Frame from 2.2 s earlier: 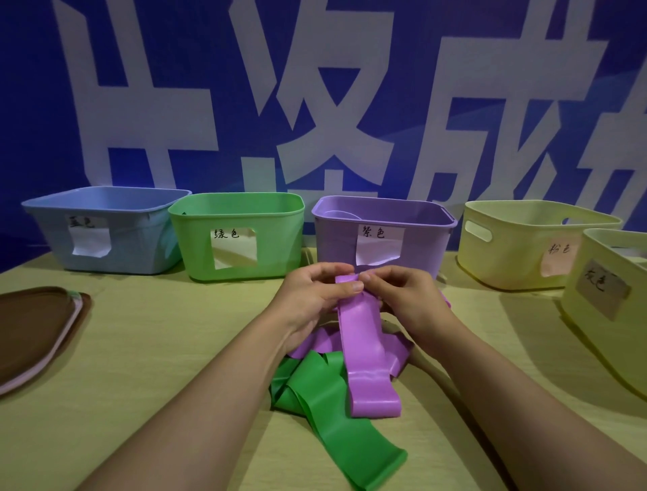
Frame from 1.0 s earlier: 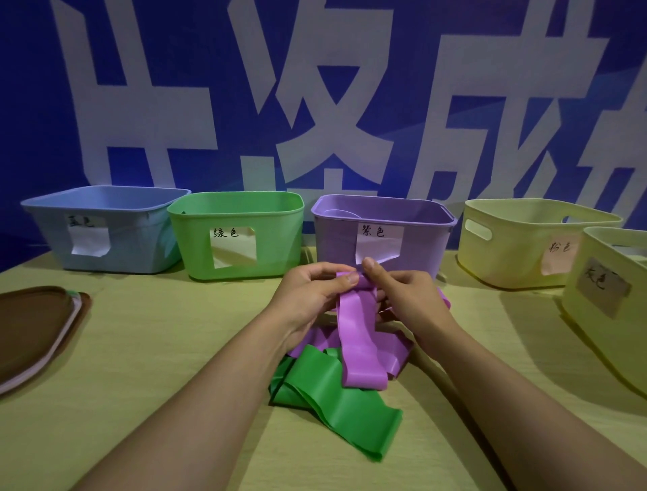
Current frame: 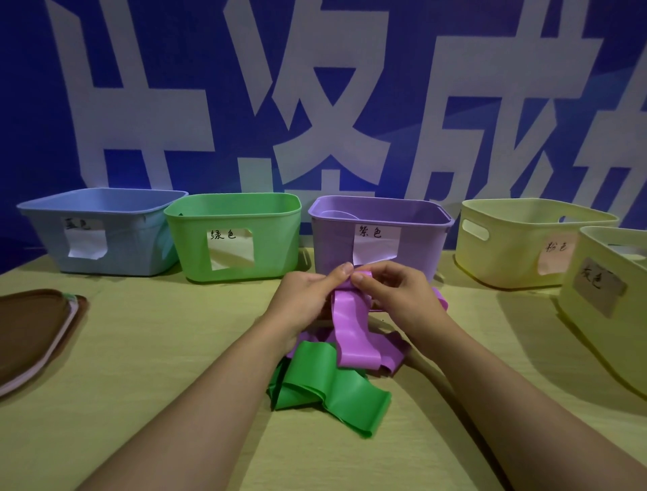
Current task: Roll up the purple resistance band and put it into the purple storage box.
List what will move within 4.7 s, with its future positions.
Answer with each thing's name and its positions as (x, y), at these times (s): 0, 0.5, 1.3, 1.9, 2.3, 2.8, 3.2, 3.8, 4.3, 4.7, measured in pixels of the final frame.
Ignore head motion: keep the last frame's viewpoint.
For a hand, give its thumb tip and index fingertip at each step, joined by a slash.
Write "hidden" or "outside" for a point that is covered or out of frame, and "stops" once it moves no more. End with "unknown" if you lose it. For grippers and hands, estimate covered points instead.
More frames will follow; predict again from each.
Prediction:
purple resistance band: (353, 319) (357, 315) (352, 302) (355, 297) (361, 294) (357, 287) (357, 284) (353, 281) (356, 274) (358, 270)
left hand: (353, 265)/(350, 291) (362, 274)/(358, 282) (353, 252)/(360, 278) (358, 273)/(357, 274) (359, 280)/(357, 273) (353, 262)/(360, 281) (356, 273)/(356, 278) (360, 292)/(357, 276) (352, 263)/(354, 273) (351, 268)/(352, 273)
right hand: (355, 277)/(355, 276) (367, 253)/(358, 288) (358, 266)/(355, 266) (372, 249)/(360, 287) (361, 260)/(359, 284) (357, 272)/(356, 272) (371, 251)/(355, 286) (363, 266)/(358, 290) (358, 275)/(354, 271) (352, 275)/(351, 265)

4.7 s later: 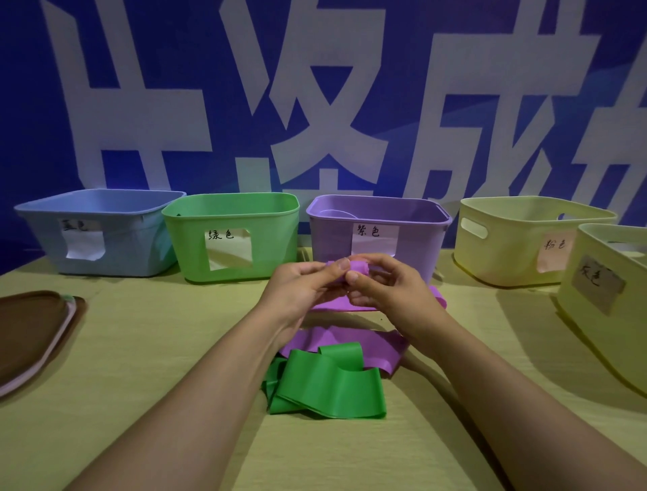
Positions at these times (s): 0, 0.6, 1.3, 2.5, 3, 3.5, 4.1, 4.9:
purple resistance band: (356, 269) (354, 274) (355, 267) (364, 255) (372, 258) (381, 241) (353, 212) hidden
left hand: (349, 267)/(350, 272) (358, 285)/(353, 263) (344, 261)/(351, 268) (360, 272)/(359, 263) (366, 277)/(353, 266) (350, 261)/(339, 243) (328, 250)/(316, 234) (312, 245)/(305, 232)
right hand: (350, 274)/(349, 264) (365, 261)/(356, 278) (356, 266)/(359, 258) (371, 248)/(359, 250) (372, 249)/(361, 259) (378, 229)/(376, 231) (344, 210)/(359, 210) (335, 190)/(347, 194)

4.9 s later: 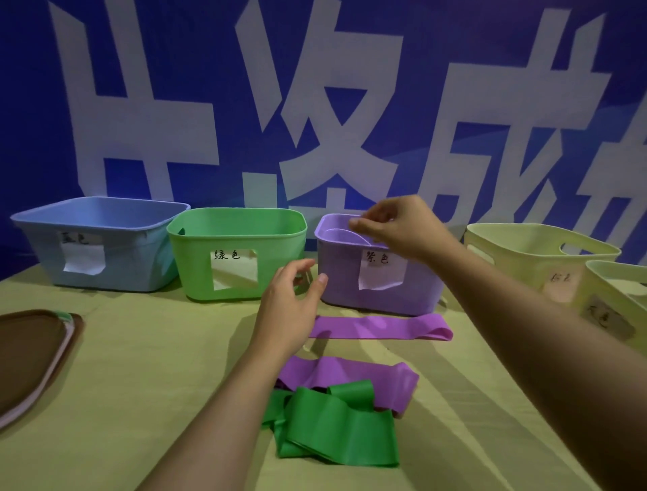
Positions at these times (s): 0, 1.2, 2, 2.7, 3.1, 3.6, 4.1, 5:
purple resistance band: (350, 375) (355, 324) (364, 321) (368, 302) (385, 282) (358, 315) (360, 376) (358, 382)
left hand: (322, 273)/(315, 258) (342, 315)/(329, 328) (343, 294)/(347, 280) (375, 238)/(372, 249) (399, 142)/(382, 151) (366, 169)/(357, 182) (364, 229)/(358, 241) (353, 255)/(353, 264)
right hand: (349, 219)/(359, 222) (378, 301)/(380, 309) (357, 314)/(357, 300) (361, 315)/(363, 315) (385, 289)/(381, 290) (350, 358)/(342, 358) (354, 398)/(357, 403) (345, 310)/(348, 317)

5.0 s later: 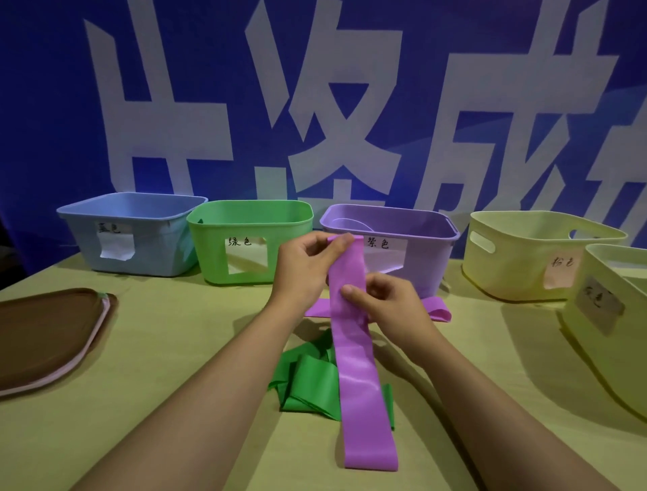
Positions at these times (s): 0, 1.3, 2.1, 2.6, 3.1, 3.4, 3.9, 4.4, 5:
purple resistance band: (355, 352) (370, 348) (369, 368) stops
left hand: (350, 237)/(350, 246) (371, 231)/(369, 242) (372, 270)/(370, 269) (370, 280)/(368, 268) (360, 279)/(364, 266) (365, 283)/(365, 266) (361, 273)/(364, 270) (365, 283)/(366, 270) (371, 287)/(365, 269)
right hand: (344, 288)/(347, 295) (402, 286)/(412, 321) (379, 267)/(373, 264) (384, 266)/(378, 264) (379, 269)/(375, 260) (376, 274)/(375, 262) (372, 278)/(371, 269) (376, 267)/(369, 285) (374, 278)/(368, 278)

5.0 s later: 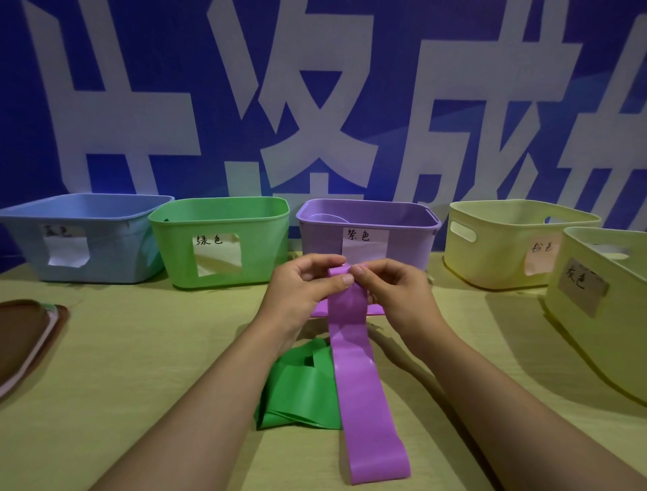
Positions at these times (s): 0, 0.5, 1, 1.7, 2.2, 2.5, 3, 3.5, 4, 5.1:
purple resistance band: (357, 371) (357, 372) (358, 374) (361, 373) (358, 367) (357, 364) (358, 363) (359, 356) (354, 349) (357, 338)
left hand: (354, 280)/(346, 261) (345, 263)/(348, 279) (346, 278)/(346, 273) (347, 286)/(344, 270) (346, 266)/(350, 281) (344, 274)/(345, 279) (351, 282)/(348, 278) (352, 270)/(349, 273) (344, 272)/(343, 283) (355, 273)/(355, 276)
right hand: (356, 270)/(350, 271) (353, 271)/(349, 268) (363, 253)/(350, 283) (356, 272)/(352, 276) (353, 277)/(351, 272) (351, 280)/(349, 264) (355, 265)/(349, 290) (356, 273)/(350, 279) (350, 278)/(345, 271) (355, 267)/(352, 280)

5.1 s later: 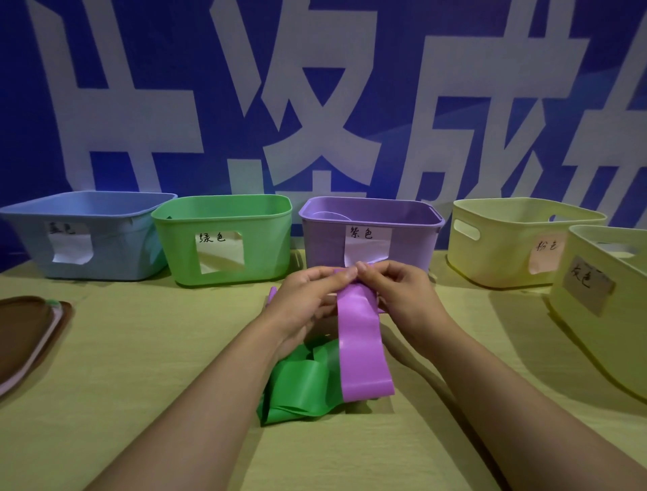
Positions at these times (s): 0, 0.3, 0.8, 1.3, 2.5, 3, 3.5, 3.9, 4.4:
purple resistance band: (360, 336) (359, 332) (353, 325) (356, 323) (356, 309) (363, 298) (359, 291) (356, 289) (349, 291)
left hand: (358, 271)/(357, 274) (349, 263)/(358, 286) (346, 272)/(354, 285) (354, 287)/(357, 285) (351, 257)/(358, 275) (357, 264)/(359, 265) (355, 277)/(352, 261) (345, 252)/(351, 267) (350, 263)/(351, 274)
right hand: (358, 265)/(354, 278) (355, 270)/(357, 275) (351, 274)/(352, 272) (362, 257)/(360, 291) (368, 247)/(349, 274) (366, 245)/(353, 272) (359, 262)/(354, 265) (357, 265)/(353, 261) (358, 260)/(349, 268)

